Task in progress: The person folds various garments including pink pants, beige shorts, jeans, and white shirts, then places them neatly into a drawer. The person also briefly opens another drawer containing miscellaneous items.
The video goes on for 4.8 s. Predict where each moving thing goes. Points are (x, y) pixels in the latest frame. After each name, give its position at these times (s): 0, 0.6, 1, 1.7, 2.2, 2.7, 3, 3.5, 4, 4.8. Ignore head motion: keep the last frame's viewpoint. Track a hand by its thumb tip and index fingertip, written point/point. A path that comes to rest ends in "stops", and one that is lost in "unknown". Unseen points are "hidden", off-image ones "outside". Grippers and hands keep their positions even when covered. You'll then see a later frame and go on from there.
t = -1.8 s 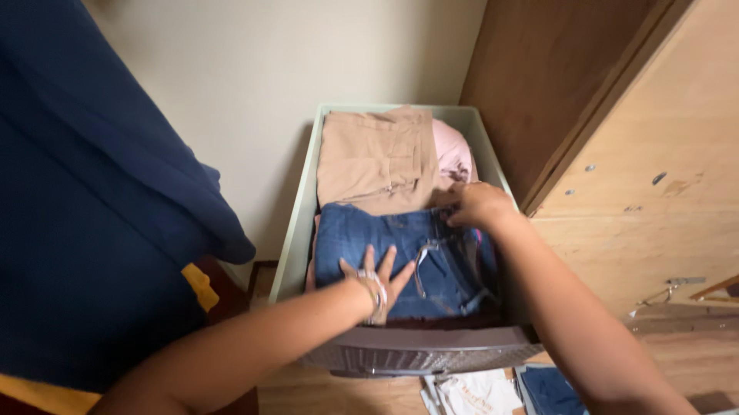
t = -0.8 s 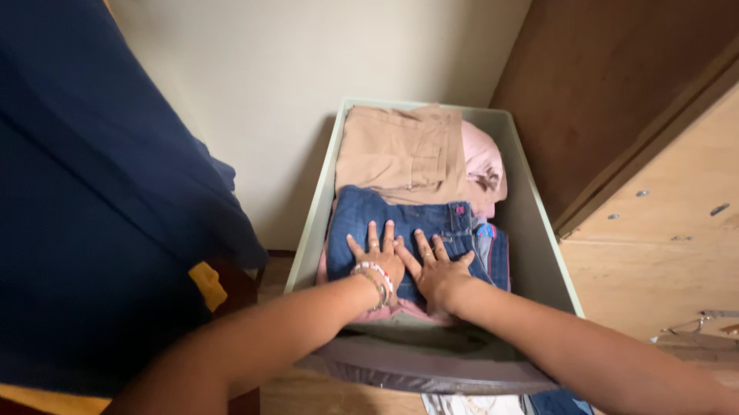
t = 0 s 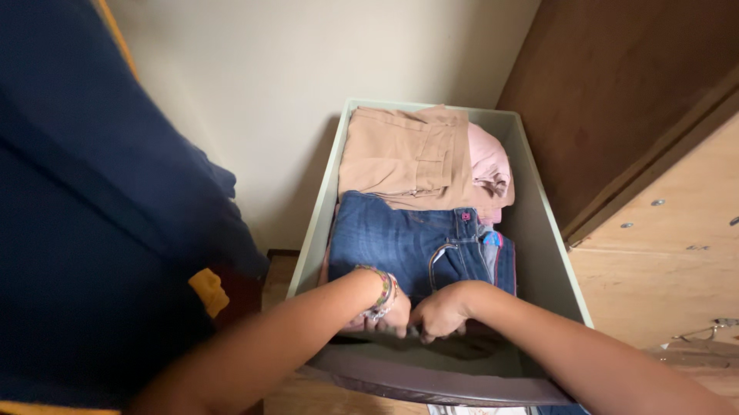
folded blue jeans: (416, 250) (409, 261) (400, 268) (400, 275) stops
folded beige shorts: (404, 156) (404, 156) (404, 156) (393, 148) (398, 145) (396, 152) (394, 140) (401, 149) (401, 142) (408, 131)
folded pale pink clothes: (490, 167) (490, 167) (490, 167) (490, 167) (490, 167) (490, 167) (490, 167) (466, 153) (465, 148) (479, 134)
left hand: (399, 333)/(384, 330) (385, 242)/(390, 222) (378, 268)/(378, 215) (406, 200)/(409, 162) (372, 97)/(374, 104) (382, 152)/(388, 150) (385, 139)/(380, 127) (366, 146)/(344, 137) (366, 135)/(355, 137) (373, 135)/(347, 120)
right hand: (429, 342)/(407, 335) (431, 224)/(434, 205) (413, 247)/(419, 218) (447, 158)/(461, 147) (445, 148)/(467, 135) (430, 138)/(449, 132) (409, 108)/(426, 64) (452, 146)/(479, 157) (470, 146)/(482, 133) (467, 152)/(487, 133)

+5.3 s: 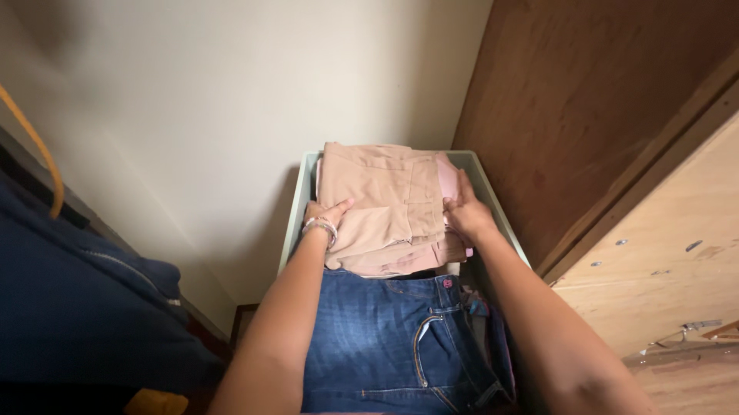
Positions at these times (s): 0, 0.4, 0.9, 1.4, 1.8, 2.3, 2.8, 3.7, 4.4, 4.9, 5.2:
folded blue jeans: (395, 342) (395, 342) (395, 342) (395, 342) (395, 342) (402, 357) (410, 364) (402, 365) (405, 199) (396, 212) (397, 216)
folded beige shorts: (381, 202) (382, 203) (377, 188) (382, 197) (385, 266) stops
folded pale pink clothes: (448, 190) (448, 233) (447, 172) (453, 182) (463, 261) stops
left hand: (351, 203)/(316, 209) (358, 177)/(336, 140) (388, 192)/(375, 168) (389, 194)/(374, 175) (383, 211)/(381, 206) (373, 322)/(374, 290) (347, 329)/(353, 288) (378, 328)/(380, 302) (337, 134)/(319, 116) (402, 210)/(385, 178) (403, 215)/(386, 184)
right hand: (443, 202)/(464, 168) (434, 170)/(435, 147) (396, 184)/(407, 164) (394, 188)/(402, 173) (418, 241)/(411, 233) (431, 331)/(411, 279) (453, 350)/(421, 288) (452, 338)/(407, 269) (445, 147)/(445, 112) (417, 186)/(418, 170) (417, 186)/(418, 179)

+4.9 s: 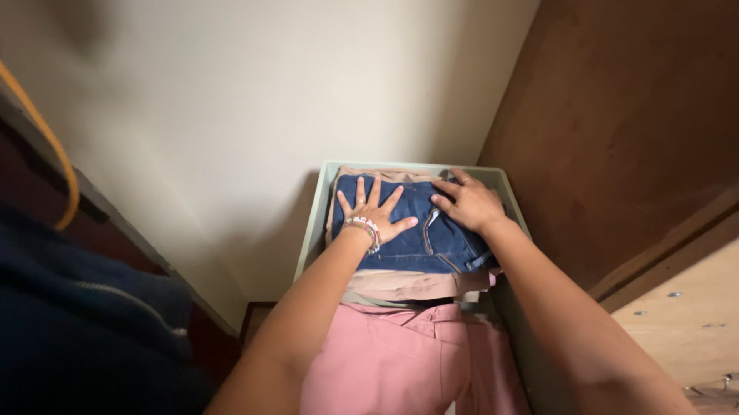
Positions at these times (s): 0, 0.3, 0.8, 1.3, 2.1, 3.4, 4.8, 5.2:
folded blue jeans: (410, 225) (411, 230) (420, 237) (423, 223) (431, 77) (409, 224) (373, 260) (373, 260)
folded pink pants: (404, 360) (404, 360) (404, 360) (404, 360) (404, 360) (404, 360) (405, 389) (408, 333)
left hand: (417, 223)/(400, 188) (418, 229)/(401, 194) (402, 223)/(391, 192) (356, 208)/(340, 199) unknown
right hand: (433, 199)/(435, 182) (434, 198)/(435, 191) (451, 186)/(439, 184) (468, 180)/(465, 154) outside (426, 228)/(439, 199) (390, 357)/(360, 288) (422, 297)/(448, 294)

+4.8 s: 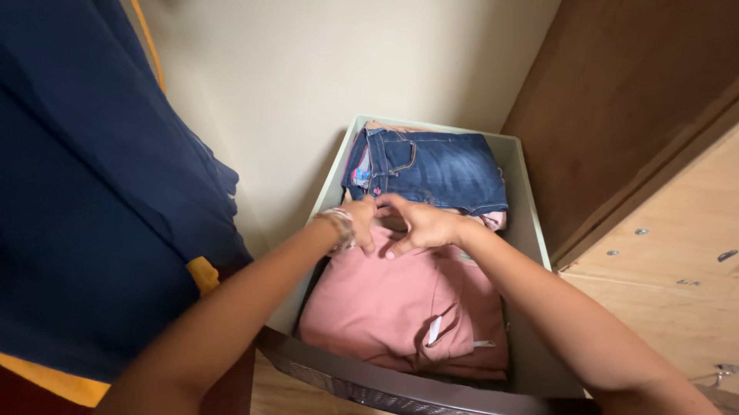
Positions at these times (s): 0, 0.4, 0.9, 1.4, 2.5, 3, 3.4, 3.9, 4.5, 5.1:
folded pink pants: (398, 300) (408, 240) (443, 114) (436, 165) (433, 160) (427, 176) (422, 187) (420, 193) (424, 181) (434, 169)
left hand: (368, 252)/(370, 209) (348, 112)/(338, 81) (329, 93)/(309, 82) (369, 156)/(365, 154) (363, 160)/(359, 135) (419, 142)/(419, 125) (419, 165)/(414, 140) (419, 179)/(411, 150) (427, 186)/(417, 156) (493, 208)/(479, 192)
right hand: (390, 255)/(374, 205) (422, 199)/(442, 201) (495, 126)/(490, 119) (417, 195)/(414, 194) (387, 175)/(393, 158) (448, 136)/(459, 121) (447, 163)/(463, 154) (439, 172)/(449, 155) (437, 190)/(445, 169) (443, 303)/(450, 271)

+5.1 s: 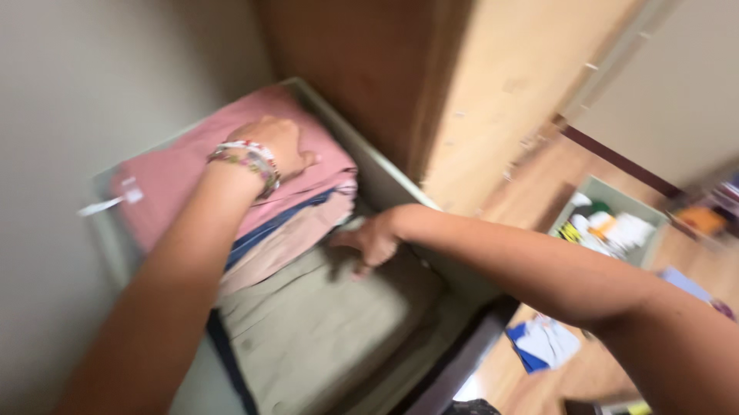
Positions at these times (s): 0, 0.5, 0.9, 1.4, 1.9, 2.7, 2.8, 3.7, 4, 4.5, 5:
white shirt with orange lettering: hidden (445, 294) (445, 294) (445, 294) (434, 269) (489, 276) (500, 282) (669, 252) (711, 205) (630, 86) (485, 76)
white shirt with black print: hidden hidden hidden hidden (410, 300) (427, 292) (434, 287) (647, 261) (721, 245) (376, 268) (342, 280)
left hand: (321, 160)/(295, 153) (636, 221)/(618, 224) (558, 260)/(553, 254) (434, 324)/(436, 322) (414, 311)/(412, 308) (423, 303)/(416, 308) (433, 299)/(425, 300) (651, 257)/(653, 230) (714, 236)/(714, 138) (400, 228)/(377, 144) (318, 291)/(302, 223)
right hand: (355, 283)/(335, 242) (593, 214)/(568, 197) (572, 250)/(563, 251) (483, 308)/(479, 306) (435, 296)/(432, 287) (503, 263)/(490, 264) (513, 269)/(499, 271) (707, 204)/(661, 221) outside/(707, 156) outside outside

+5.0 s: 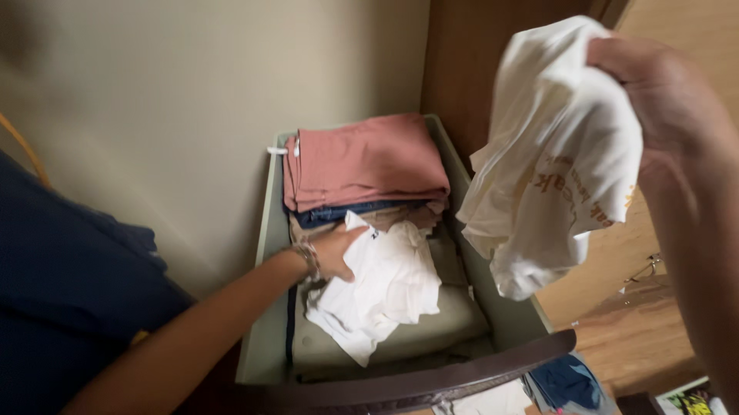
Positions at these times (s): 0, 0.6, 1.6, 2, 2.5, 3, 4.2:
white shirt with orange lettering: (554, 156) (468, 215) (412, 208) (389, 219) (412, 252) (350, 228) (389, 306)
white shirt with black print: (375, 282) (345, 214) (377, 247) (438, 248) (480, 281) (268, 277) hidden
left hand: (353, 279)/(369, 223) (340, 227)/(364, 155) (393, 177)/(407, 163) (396, 185)/(420, 148) (371, 218)/(382, 178) (321, 171)/(331, 151) (341, 337)/(349, 282)
right hand: (588, 42)/(555, 53) (468, 112)/(455, 127) (397, 164)/(380, 152) (425, 176)/(392, 122) (408, 196)/(403, 172) (413, 208)/(410, 192) (373, 277)/(343, 260)

